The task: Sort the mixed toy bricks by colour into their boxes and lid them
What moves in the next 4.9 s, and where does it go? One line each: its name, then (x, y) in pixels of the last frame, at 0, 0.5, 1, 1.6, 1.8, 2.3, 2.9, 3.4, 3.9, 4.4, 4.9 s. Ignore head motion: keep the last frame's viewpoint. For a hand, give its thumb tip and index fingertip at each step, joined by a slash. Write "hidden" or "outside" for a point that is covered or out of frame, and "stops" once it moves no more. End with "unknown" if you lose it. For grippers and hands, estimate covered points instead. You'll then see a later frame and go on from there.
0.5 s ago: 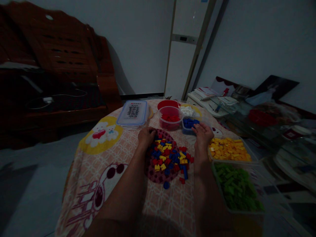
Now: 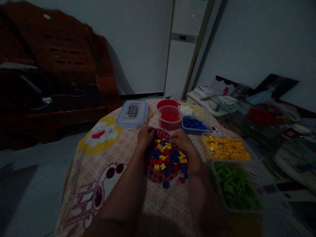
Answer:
small blue brick: hidden (175, 131) (190, 129) hidden hidden hidden hidden hidden hidden hidden hidden
small blue brick: hidden hidden hidden (163, 133) (164, 134) (184, 131) hidden hidden hidden hidden hidden
small blue brick: hidden hidden hidden hidden hidden hidden hidden (157, 135) (165, 136) (192, 128) hidden
left hand: (153, 131)/(156, 130) (156, 134)/(158, 133) (156, 139)/(158, 138) (164, 133)/(163, 130) (165, 134)/(165, 131) (157, 135)/(157, 135) (157, 141)/(156, 140) (158, 136)/(157, 138) (165, 136)/(165, 136) (154, 129)/(154, 130) (154, 133)/(154, 136)
right hand: (171, 141)/(170, 140) (176, 132)/(175, 134) (195, 124)/(197, 122) (170, 132)/(169, 132) (165, 135)/(165, 137) (189, 125)/(187, 128) (195, 125)/(196, 124) (174, 129)/(174, 131) (166, 134)/(167, 135) (196, 125)/(199, 124) (169, 139)/(167, 137)

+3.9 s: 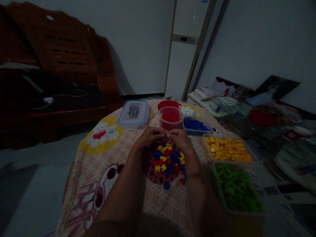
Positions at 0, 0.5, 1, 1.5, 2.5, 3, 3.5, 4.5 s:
small blue brick: (165, 136) (192, 128) hidden hidden hidden hidden hidden hidden
left hand: (166, 137)/(166, 137) (155, 130)/(155, 130) (155, 133)/(155, 136) (154, 133)/(154, 135) (159, 135)/(160, 134) (163, 133)/(163, 134) (161, 128)/(162, 127) (154, 130)/(156, 127)
right hand: (167, 135)/(167, 136) (197, 126)/(199, 125) (170, 139)/(167, 138) (166, 150)/(160, 142) (195, 125)/(199, 123) (194, 126)/(196, 122) (177, 132)/(177, 120) (178, 132)/(176, 123)

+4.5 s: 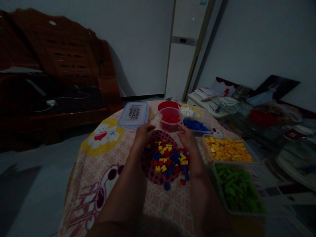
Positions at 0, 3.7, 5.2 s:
pile of mixed toy bricks: (169, 159) (169, 159) (169, 151)
right hand: (178, 133)/(176, 124) (182, 178)/(190, 160) (176, 134)/(171, 134)

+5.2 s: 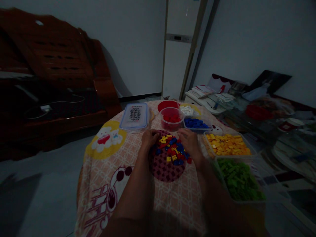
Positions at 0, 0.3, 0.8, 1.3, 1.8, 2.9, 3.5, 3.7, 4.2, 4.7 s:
small red brick: hidden hidden hidden (175, 130) (179, 120) hidden hidden hidden hidden hidden
left hand: (158, 134)/(159, 134) (158, 134)/(160, 134) (158, 134)/(159, 135) (159, 134)/(159, 136) (158, 134)/(159, 136) (164, 117)/(166, 114) (154, 138)/(155, 137) (155, 146)/(158, 143) (156, 141)/(156, 140) (170, 116)/(168, 113)
right hand: (179, 133)/(174, 134) (178, 133)/(174, 134) (167, 141)/(168, 138) (174, 128)/(174, 131) (181, 123)/(180, 118) (190, 138)/(186, 137) stops

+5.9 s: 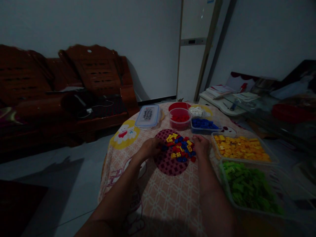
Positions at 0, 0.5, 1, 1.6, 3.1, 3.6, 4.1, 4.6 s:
left hand: (158, 149)/(163, 145) (173, 118)/(175, 111) (169, 132)/(171, 134) (168, 146)/(168, 146) (174, 130)/(177, 128) (165, 137)/(169, 137) (172, 139)/(172, 139) (170, 135)/(170, 135)

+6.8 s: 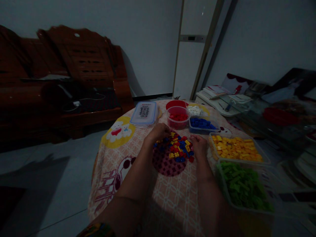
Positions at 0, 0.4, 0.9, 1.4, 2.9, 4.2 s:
left hand: (167, 136)/(170, 136) (172, 139)/(175, 139) (169, 133)/(171, 133) (170, 140)/(172, 141) (175, 137)/(177, 135) (168, 137)/(170, 137)

